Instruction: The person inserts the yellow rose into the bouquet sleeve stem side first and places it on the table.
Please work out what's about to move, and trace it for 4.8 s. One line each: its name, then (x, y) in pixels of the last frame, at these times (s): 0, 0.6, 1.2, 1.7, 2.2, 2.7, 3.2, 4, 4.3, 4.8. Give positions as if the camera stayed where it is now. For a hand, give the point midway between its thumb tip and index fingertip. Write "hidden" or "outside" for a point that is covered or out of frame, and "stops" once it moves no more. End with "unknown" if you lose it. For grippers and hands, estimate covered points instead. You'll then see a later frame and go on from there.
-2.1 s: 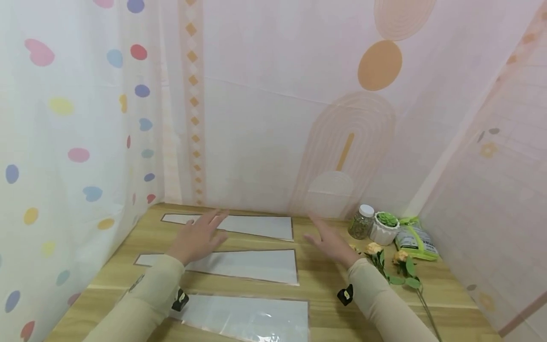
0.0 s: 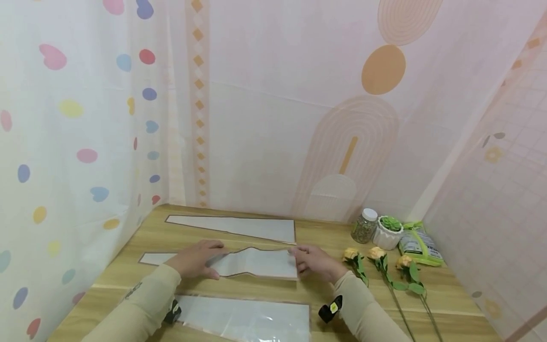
clear bouquet sleeve: (232, 262) (233, 262) (233, 264) (234, 265) (234, 266) (238, 262) (225, 261) (225, 252) stops
left hand: (214, 263) (214, 262) (214, 262) (214, 262) (214, 262) (227, 256) (257, 255) (259, 252) (256, 247) (249, 250)
right hand: (276, 250) (282, 242) (278, 245) (271, 258) (274, 263) (267, 261) (267, 255) (267, 263) (267, 254) (265, 259)

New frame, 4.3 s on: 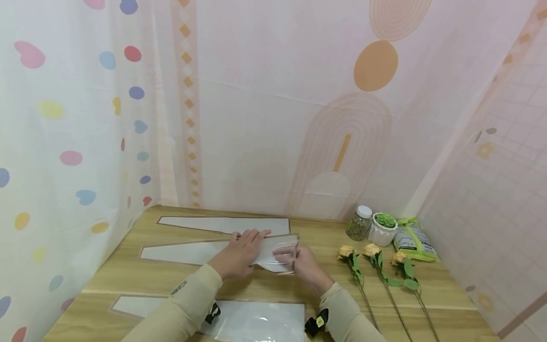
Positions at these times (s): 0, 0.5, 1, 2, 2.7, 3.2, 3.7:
right hand: (262, 254) (260, 259) (263, 254) (277, 244) (358, 241) (364, 264) unknown

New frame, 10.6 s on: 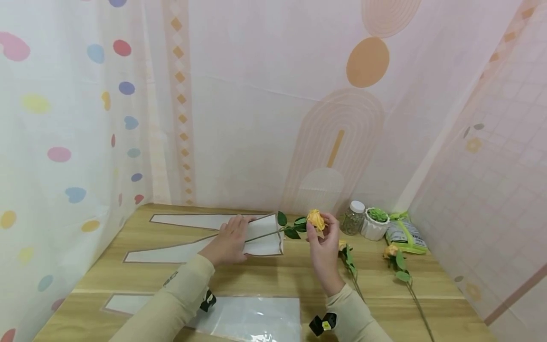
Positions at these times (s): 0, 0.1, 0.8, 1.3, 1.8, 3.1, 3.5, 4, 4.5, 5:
yellow rose: (283, 229) (282, 231) (276, 234) (272, 236) (271, 237) (262, 239) (258, 241) (256, 243) stops
right hand: (302, 218) (300, 218) (292, 221) (289, 224) (289, 224) (287, 227) (282, 230) (277, 231) (274, 238) (269, 241)

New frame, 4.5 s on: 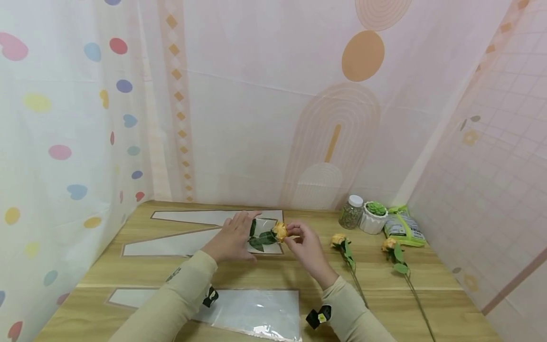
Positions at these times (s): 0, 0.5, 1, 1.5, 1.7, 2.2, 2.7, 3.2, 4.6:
clear bouquet sleeve: (209, 240) (211, 240) (214, 239) (214, 240) (214, 240) (215, 240) (219, 241) (219, 242) (237, 242)
left hand: (247, 235) (249, 235) (251, 234) (252, 234) (251, 235) (252, 238) (251, 239) (251, 238) (230, 237)
right hand: (273, 232) (268, 235) (268, 230) (261, 233) (264, 232) (265, 238) (270, 237) (272, 236) (286, 230)

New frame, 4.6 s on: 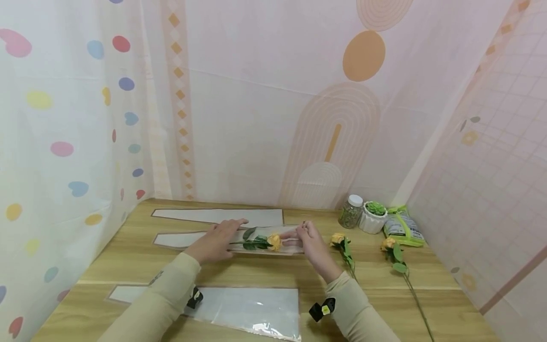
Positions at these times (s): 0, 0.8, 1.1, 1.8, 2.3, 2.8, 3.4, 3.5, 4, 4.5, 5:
clear bouquet sleeve: (237, 240) (224, 245) stops
clear bouquet sleeve: (220, 307) (220, 307) (220, 307) (220, 307) (220, 307) (220, 307) (220, 303) (220, 301) (221, 296) stops
yellow rose: (246, 243) (237, 248) (236, 249) stops
left hand: (230, 236) (215, 244) (212, 246) (210, 248) (209, 249) (207, 249) (207, 253) (207, 262) (193, 286) stops
right hand: (286, 229) (276, 239) (275, 241) (275, 242) (285, 237) (286, 280) (283, 292) (283, 290) (282, 267) (280, 265) (281, 258)

